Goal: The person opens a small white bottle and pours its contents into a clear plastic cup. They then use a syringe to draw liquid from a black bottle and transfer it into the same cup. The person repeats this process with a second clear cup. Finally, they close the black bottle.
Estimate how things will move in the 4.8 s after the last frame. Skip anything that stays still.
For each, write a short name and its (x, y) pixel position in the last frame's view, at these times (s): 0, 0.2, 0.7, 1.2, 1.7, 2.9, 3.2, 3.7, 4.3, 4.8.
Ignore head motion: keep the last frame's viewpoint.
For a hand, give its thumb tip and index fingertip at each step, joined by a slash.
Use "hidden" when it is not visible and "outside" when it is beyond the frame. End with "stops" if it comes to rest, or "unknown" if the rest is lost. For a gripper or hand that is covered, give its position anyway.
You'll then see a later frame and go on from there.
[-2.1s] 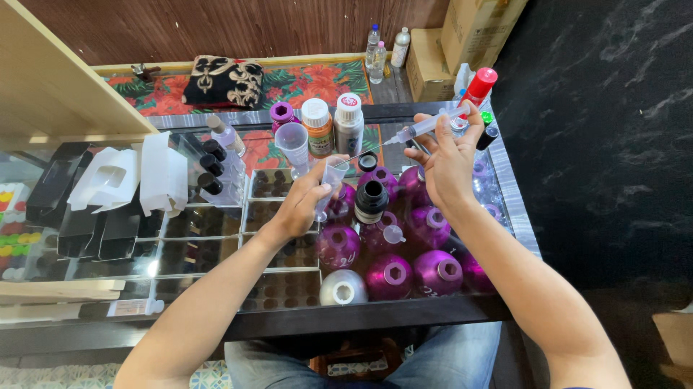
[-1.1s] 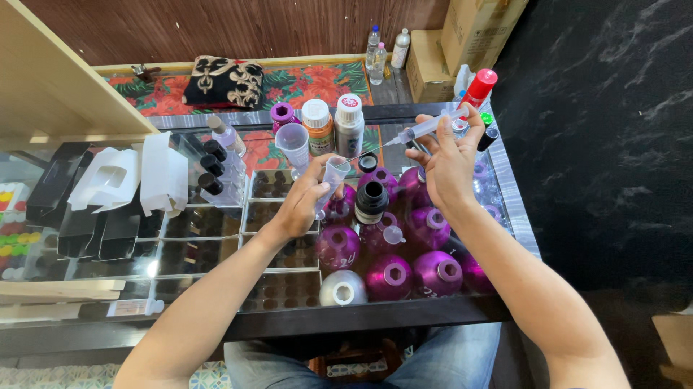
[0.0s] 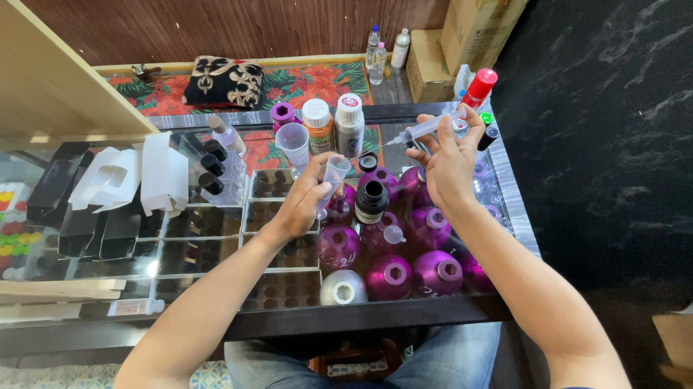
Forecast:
clear plastic syringe with needle: (424, 128) (424, 127) (424, 128) (429, 126) (428, 127) (430, 128) (429, 131) (434, 128) (432, 128) (419, 141)
small clear measuring cup: (334, 179) (333, 179) (335, 180) (340, 173) (343, 174) (329, 160) stops
black bottle with label: (371, 201) (371, 201) (371, 201) (371, 201) (371, 201) (371, 201) (365, 203) (353, 208) stops
left hand: (327, 183)/(342, 156) (328, 183)/(341, 156) (329, 184)/(341, 157) (339, 183)/(337, 148) (349, 191)/(344, 156) (371, 221)/(368, 175) (370, 224)/(369, 178) (364, 229)/(364, 190) stops
right hand: (450, 119)/(462, 108) (450, 119)/(462, 109) (450, 119)/(459, 110) (456, 117)/(463, 111) (453, 117)/(459, 112) (454, 118)/(455, 114) (453, 118)/(452, 114) (457, 115)/(459, 102) (456, 114)/(460, 96) (445, 121)/(427, 109)

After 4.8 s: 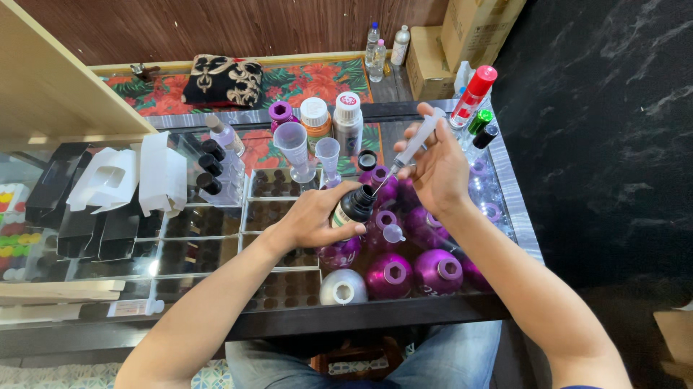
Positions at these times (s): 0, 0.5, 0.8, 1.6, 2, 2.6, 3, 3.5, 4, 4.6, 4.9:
clear plastic syringe with needle: (418, 139) (417, 144) (415, 148) (416, 152) (420, 155) (421, 156) (420, 158) (422, 160) (421, 137) (434, 129) (432, 131)
right hand: (445, 119)/(427, 107) (443, 123)/(415, 118) (442, 125)/(413, 129) (447, 127)/(416, 135) (455, 128)/(419, 139) (463, 125)/(421, 142) (468, 124)/(422, 146) (472, 122)/(423, 150) (435, 124)/(426, 111) (455, 112)/(446, 103) (454, 113)/(444, 105)

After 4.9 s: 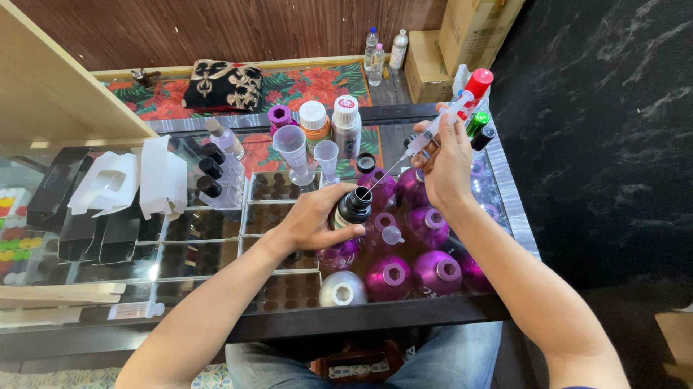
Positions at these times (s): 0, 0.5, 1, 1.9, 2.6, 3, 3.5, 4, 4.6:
left hand: (365, 229)/(362, 190) (365, 228)/(362, 187) (354, 207)/(352, 190) (336, 185)/(324, 173) (334, 190)/(322, 176) stops
right hand: (451, 115)/(441, 107) (453, 116)/(442, 110) (454, 117)/(439, 112) (451, 116)/(446, 107) (452, 116)/(451, 101) (453, 115)/(486, 99) (450, 116)/(485, 97) (452, 116)/(486, 96) (452, 117)/(480, 96)

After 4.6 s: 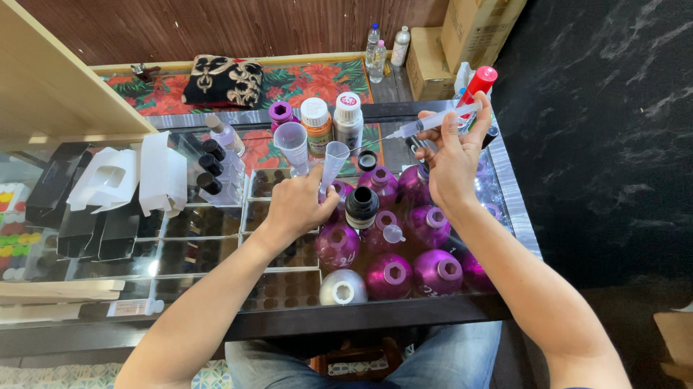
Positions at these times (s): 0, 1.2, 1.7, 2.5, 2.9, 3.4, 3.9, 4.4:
left hand: (332, 192)/(321, 174) (333, 192)/(322, 175) (332, 191)/(322, 171) (335, 189)/(319, 179) (333, 193)/(316, 195) (343, 193)/(329, 198) (366, 226)/(360, 189) (367, 226)/(359, 191)
right hand: (455, 115)/(483, 94) (453, 116)/(472, 96) (453, 116)/(469, 97) (451, 116)/(464, 101) (452, 116)/(462, 102) (452, 116)/(459, 104) stops

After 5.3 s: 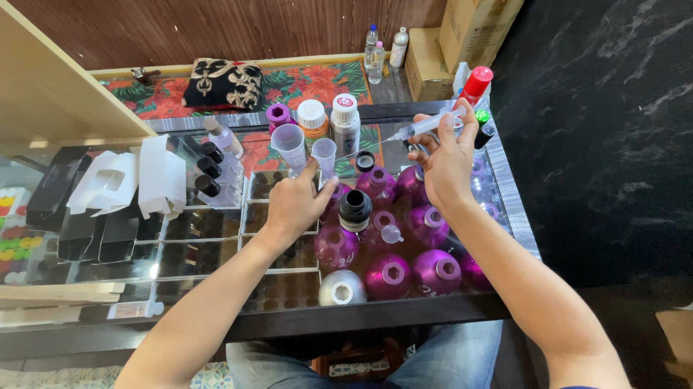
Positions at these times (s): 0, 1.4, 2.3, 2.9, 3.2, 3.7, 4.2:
clear plastic syringe with needle: (424, 125) (422, 141) (425, 137) (428, 125) (428, 126) (425, 128) (420, 130)
small clear measuring cup: (325, 161) (347, 177) (345, 175) (329, 171) (329, 170) (329, 163) (330, 161)
left hand: (336, 184)/(320, 168) (334, 196)/(330, 184) (336, 194)/(331, 182) (336, 190)/(319, 191) (337, 188)/(320, 190) (339, 187)/(329, 195) (352, 230)/(353, 192)
right hand: (451, 116)/(463, 101) (462, 119)/(429, 123) (454, 120)/(434, 119) (448, 113)/(445, 106) (447, 114)/(442, 107) (442, 115)/(435, 105) (436, 116)/(464, 100)

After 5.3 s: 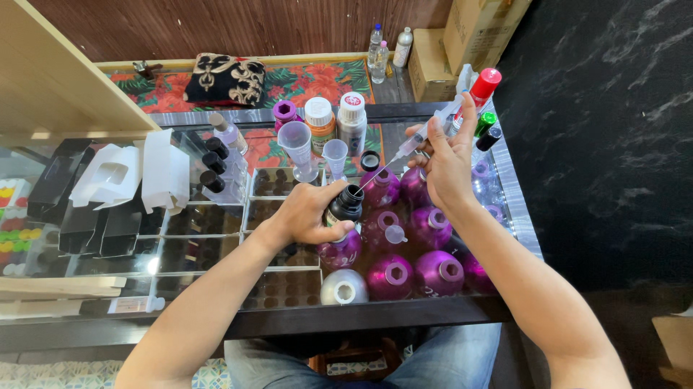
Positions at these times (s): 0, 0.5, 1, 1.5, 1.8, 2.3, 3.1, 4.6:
right hand: (437, 120)/(468, 96) (439, 119)/(467, 96) (440, 118)/(463, 97) (439, 119)/(458, 100) (440, 120)/(456, 104) (439, 121)/(451, 108) (449, 117)/(455, 108) (375, 174)/(376, 170)

